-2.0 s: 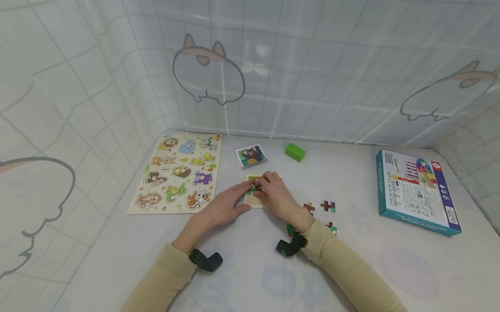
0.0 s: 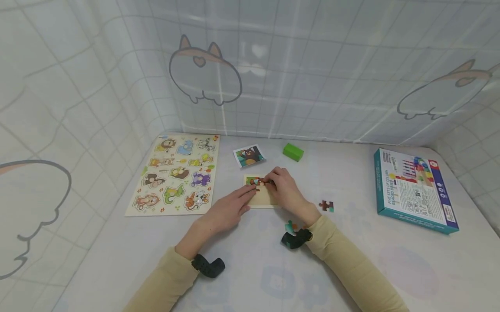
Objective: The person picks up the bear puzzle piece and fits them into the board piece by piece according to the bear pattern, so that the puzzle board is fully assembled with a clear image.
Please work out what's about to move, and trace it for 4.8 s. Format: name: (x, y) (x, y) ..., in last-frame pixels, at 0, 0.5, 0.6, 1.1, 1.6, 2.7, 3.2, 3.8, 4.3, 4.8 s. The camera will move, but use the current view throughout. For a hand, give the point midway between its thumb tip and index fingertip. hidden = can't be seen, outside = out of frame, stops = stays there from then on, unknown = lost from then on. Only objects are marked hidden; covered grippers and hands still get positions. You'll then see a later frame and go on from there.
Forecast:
right hand: (259, 184) (261, 188) (264, 192) (292, 199) (307, 206) (303, 212) (304, 210) (304, 209) (304, 209) (297, 205)

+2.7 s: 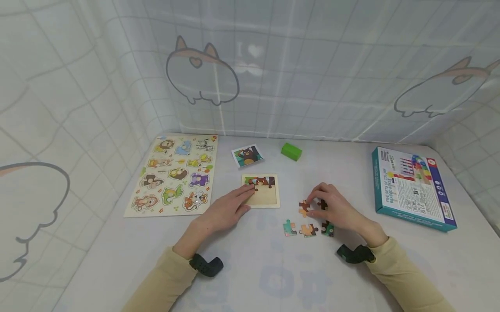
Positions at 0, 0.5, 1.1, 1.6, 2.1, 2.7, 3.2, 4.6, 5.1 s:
brown and orange bear center jigsaw piece: (305, 208) (304, 207) (304, 207) (303, 206) (298, 203) (274, 197) (261, 189) stops
right hand: (302, 211) (302, 209) (302, 209) (302, 208) (295, 205) (271, 198) (257, 191) stops

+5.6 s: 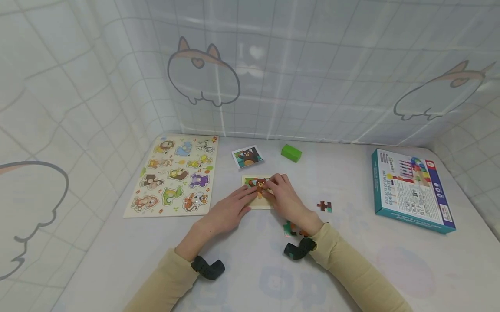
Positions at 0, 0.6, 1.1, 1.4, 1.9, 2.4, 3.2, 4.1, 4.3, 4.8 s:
right hand: (257, 194) (256, 192) (257, 193) (257, 194) (258, 194) (298, 196) (323, 209) stops

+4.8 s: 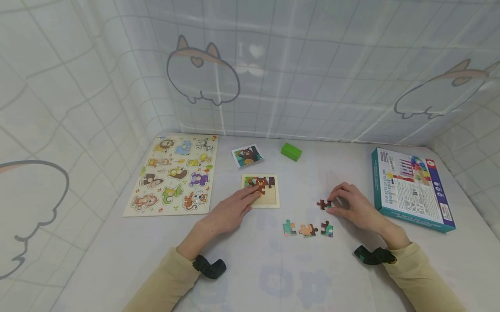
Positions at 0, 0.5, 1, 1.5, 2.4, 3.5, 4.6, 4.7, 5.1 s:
dark brown jigsaw piece with teal corner: (324, 205) (322, 203) (303, 196) (281, 191) (270, 189) stops
right hand: (324, 209) (320, 206) (302, 201) (280, 195) (267, 191) stops

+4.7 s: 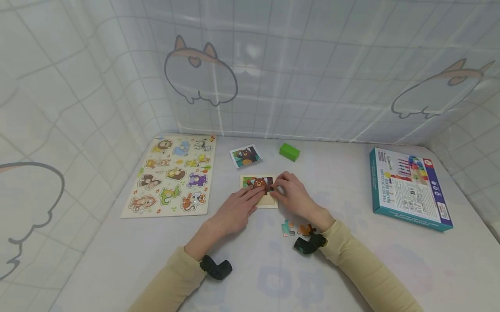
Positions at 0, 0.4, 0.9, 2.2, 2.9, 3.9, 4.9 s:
teal jigsaw piece with orange corner: (287, 228) (287, 228) (287, 228) (287, 228) (286, 227) (281, 221) (249, 197)
left hand: (254, 201) (254, 201) (254, 202) (254, 201) (247, 200) (237, 199) (238, 199)
right hand: (265, 192) (265, 192) (264, 192) (283, 230) (283, 232) (278, 228) (246, 203)

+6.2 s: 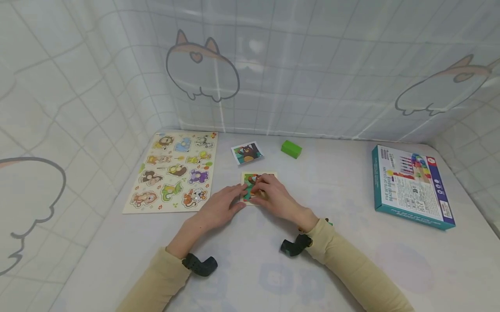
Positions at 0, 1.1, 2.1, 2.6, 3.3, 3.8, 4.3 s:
right hand: (244, 198) (246, 199) (248, 197) (280, 204) (303, 217) (303, 228) (304, 231)

